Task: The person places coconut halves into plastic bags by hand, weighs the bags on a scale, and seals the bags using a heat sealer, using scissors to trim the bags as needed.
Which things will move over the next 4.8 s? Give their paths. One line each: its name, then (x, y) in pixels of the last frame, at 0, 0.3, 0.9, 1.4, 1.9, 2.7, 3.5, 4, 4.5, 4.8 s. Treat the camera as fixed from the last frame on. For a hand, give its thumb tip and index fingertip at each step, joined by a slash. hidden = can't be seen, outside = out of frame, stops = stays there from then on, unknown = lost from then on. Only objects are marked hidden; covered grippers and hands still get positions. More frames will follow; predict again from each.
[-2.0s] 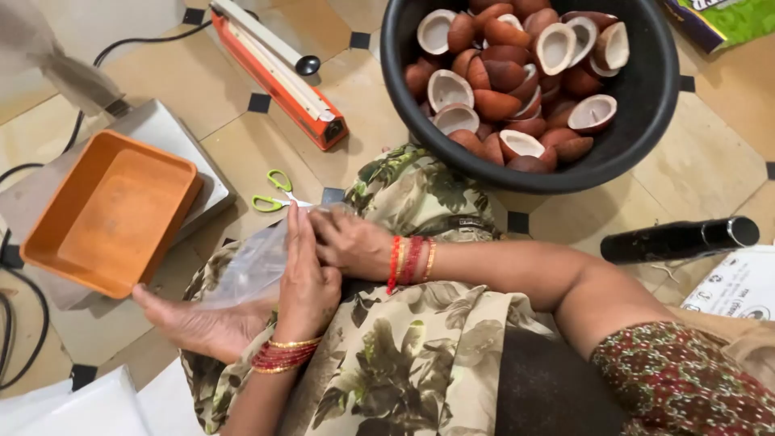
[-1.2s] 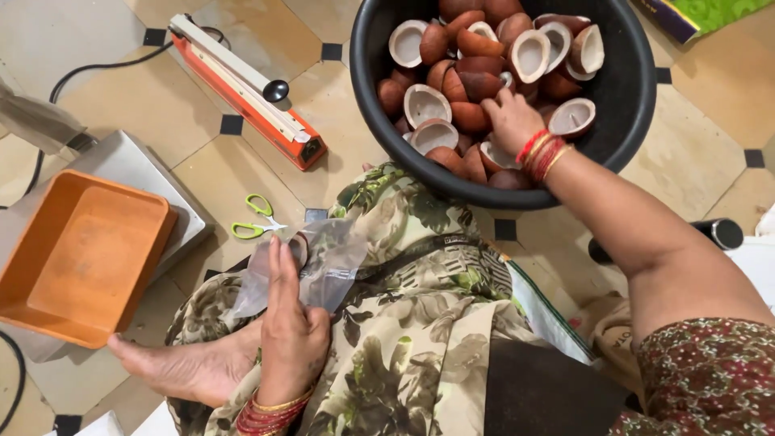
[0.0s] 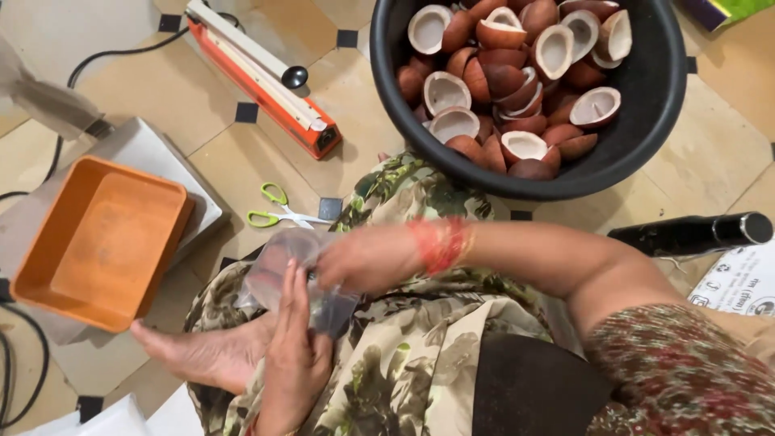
clear plastic bag: (297, 279) (298, 277) (295, 277) (273, 279) (224, 303) (125, 217) (140, 220) (124, 236) (136, 233) (136, 233)
dried coconut half: (294, 257) (282, 257) (281, 258) (260, 266) hidden hidden hidden hidden hidden hidden
nested dried coconut halves: hidden (440, 127) (426, 109) (388, 139) (245, 285) (143, 203) (160, 207) (141, 225) (148, 226) (148, 226)
dried coconut half: hidden hidden hidden hidden hidden hidden hidden (166, 218) (294, 195) (416, 121)
left hand: (318, 332)/(300, 266) (315, 328)/(291, 263) (311, 327)/(288, 264) (300, 310)/(273, 245) (257, 315)/(218, 255) (210, 236)/(168, 204) (247, 186)/(191, 199) (196, 218)/(139, 229) (313, 225)/(278, 194) (413, 175)/(388, 110)
right hand: (344, 289)/(326, 291) (452, 126)/(453, 106) (432, 107)/(443, 89) (403, 134)/(381, 106) (270, 296)/(240, 246) (354, 213)/(340, 198) (352, 252)/(342, 241) (466, 119)/(461, 111) (457, 79)/(443, 65) (473, 34)/(485, 4)

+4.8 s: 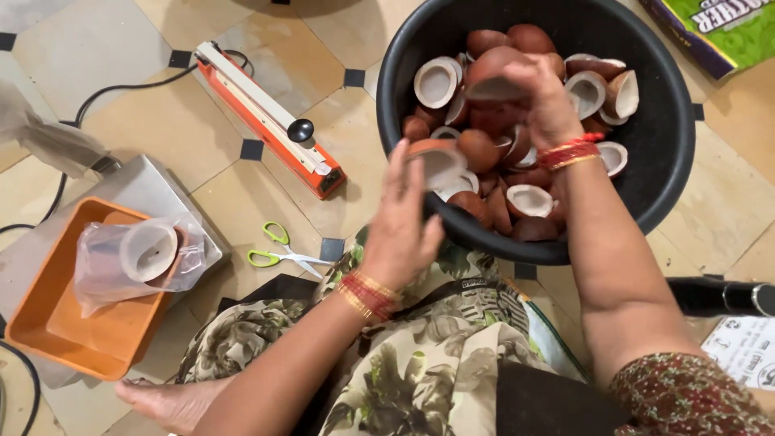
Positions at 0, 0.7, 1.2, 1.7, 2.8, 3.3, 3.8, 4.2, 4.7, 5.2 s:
dried coconut half: (499, 75) (215, 254) (164, 269) (164, 269) hidden hidden hidden hidden hidden hidden
small dried coconut piece: hidden hidden hidden hidden hidden (397, 231) (318, 227) (323, 234) (333, 238) (333, 223)
left hand: (427, 214)/(406, 152) (276, 330)/(261, 305) (294, 327)/(285, 300) (287, 317)/(280, 294) (371, 266)/(372, 272) (391, 237)/(385, 231) (331, 244)/(316, 236) (324, 230)/(319, 221) (319, 237)/(325, 225) (309, 237)/(305, 221)
right hand: (495, 81)/(508, 51) (254, 230)/(245, 213) (273, 236)/(270, 226) (324, 236)/(318, 233) (526, 161)/(519, 148) (525, 153)/(516, 142) (334, 247)/(311, 206) (332, 249)/(306, 215) (330, 235)/(340, 235) (323, 203)/(330, 213)

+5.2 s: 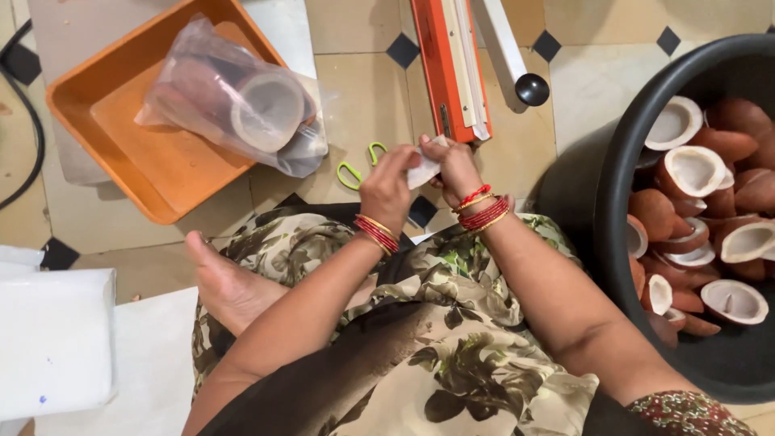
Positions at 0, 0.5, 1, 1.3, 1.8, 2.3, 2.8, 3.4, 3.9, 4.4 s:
clear plastic bag: (240, 101) (240, 101) (240, 101) (240, 101) (240, 101) (285, 45) (447, 132) (441, 130) (433, 140) (433, 138)
small dried coconut piece: (424, 165) (401, 150) (319, 120) hidden hidden hidden hidden hidden hidden hidden
left hand: (395, 165)/(404, 147) (378, 185)/(387, 175) (408, 187)/(405, 174) (392, 202)/(390, 189) (324, 195)/(326, 157) (259, 63)/(257, 57) (417, 117)/(402, 115) (422, 137)/(409, 136) stops
right hand: (422, 137)/(421, 151) (408, 156)/(404, 130) (305, 120)/(319, 118) (388, 161)/(395, 146) (386, 221)/(379, 208) (390, 164)/(388, 150) (503, 112)/(484, 96) (432, 111)/(419, 114) (454, 146)/(448, 142) (435, 142)/(441, 141)

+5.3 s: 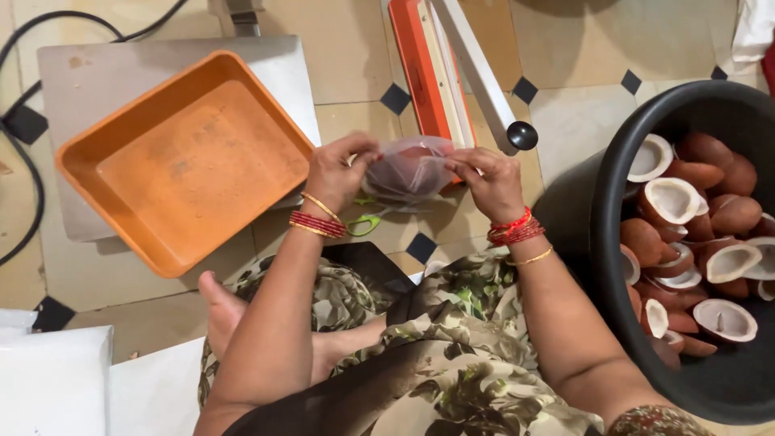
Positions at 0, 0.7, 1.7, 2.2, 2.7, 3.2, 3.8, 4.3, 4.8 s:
clear plastic bag: (409, 172) (378, 179) (404, 121) (404, 120) (410, 113) (406, 116) (408, 119) (405, 123) (341, 202)
green-handled scissors: (378, 214) (378, 214) (378, 214) (378, 214) (378, 214) (378, 214) (378, 214) (371, 199) (459, 248)
left hand: (379, 159)/(376, 153) (351, 128)/(356, 138) (401, 132)/(382, 120) (405, 128)/(376, 117) (386, 107)/(388, 109) (389, 121)/(390, 118) (403, 133)/(389, 121) (376, 148)/(379, 119) (333, 259)/(317, 194)
right hand: (453, 167)/(448, 159) (393, 184)/(402, 146) (468, 111)/(467, 110) (482, 111)/(493, 107) (490, 103)/(487, 111) (488, 104)/(482, 116) (397, 218)/(406, 209) (376, 209)/(370, 189) (421, 255)/(431, 233)

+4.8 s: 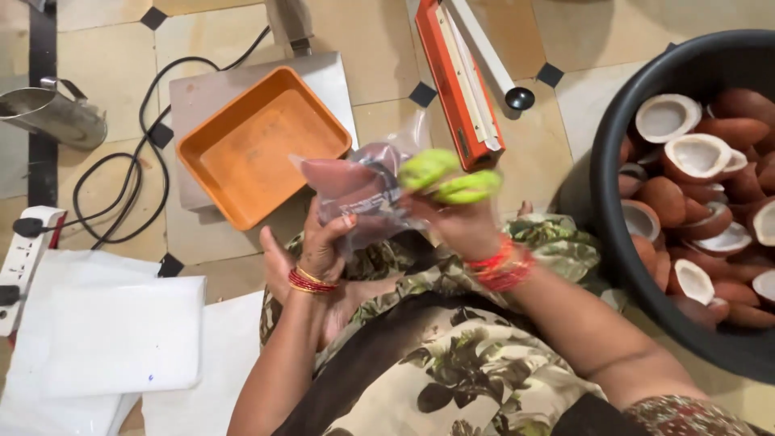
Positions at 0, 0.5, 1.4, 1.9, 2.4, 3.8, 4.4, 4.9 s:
clear plastic bag: (363, 188) (382, 241) (424, 318) (438, 334) hidden hidden hidden hidden
clear plastic bag: hidden hidden hidden hidden hidden (121, 342) (318, 251) (425, 196)
green-handled scissors: (430, 188) (492, 210) (545, 215) (498, 313) (690, 157) (399, 180) stops
left hand: (348, 221)/(341, 180) (376, 291)/(348, 231) (415, 376)/(434, 375) (434, 405)/(470, 418) outside (189, 353)/(189, 353) (366, 257)/(364, 247) (408, 283)/(434, 251)
right hand: (410, 204)/(413, 184) (443, 232)/(443, 213) (485, 250)/(474, 233) (452, 329)/(446, 293) (589, 183)/(588, 180) (425, 196)/(426, 188) (390, 239)/(373, 205) (602, 157)/(608, 152)

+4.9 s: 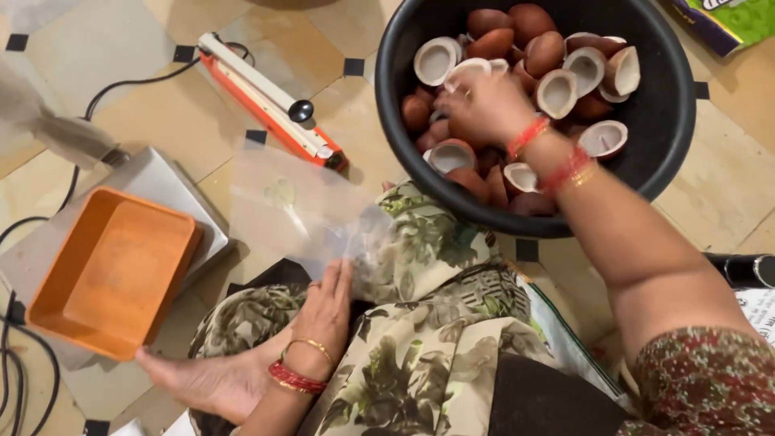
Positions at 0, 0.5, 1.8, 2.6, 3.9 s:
clear plastic bag: (309, 218) (272, 283) (303, 281) (273, 280) (313, 298)
stack of dried coconut halves: (472, 78) (446, 69) (331, 279) (306, 257) (282, 298)
left hand: (334, 303)/(345, 262) (266, 348)/(271, 305) (306, 297)/(289, 255) (322, 312)/(300, 254) (314, 344)/(292, 282)
right hand: (439, 102)/(448, 93) (450, 47)/(444, 30) (329, 273)/(287, 248) (304, 269)/(295, 242) (523, 151)/(529, 133)

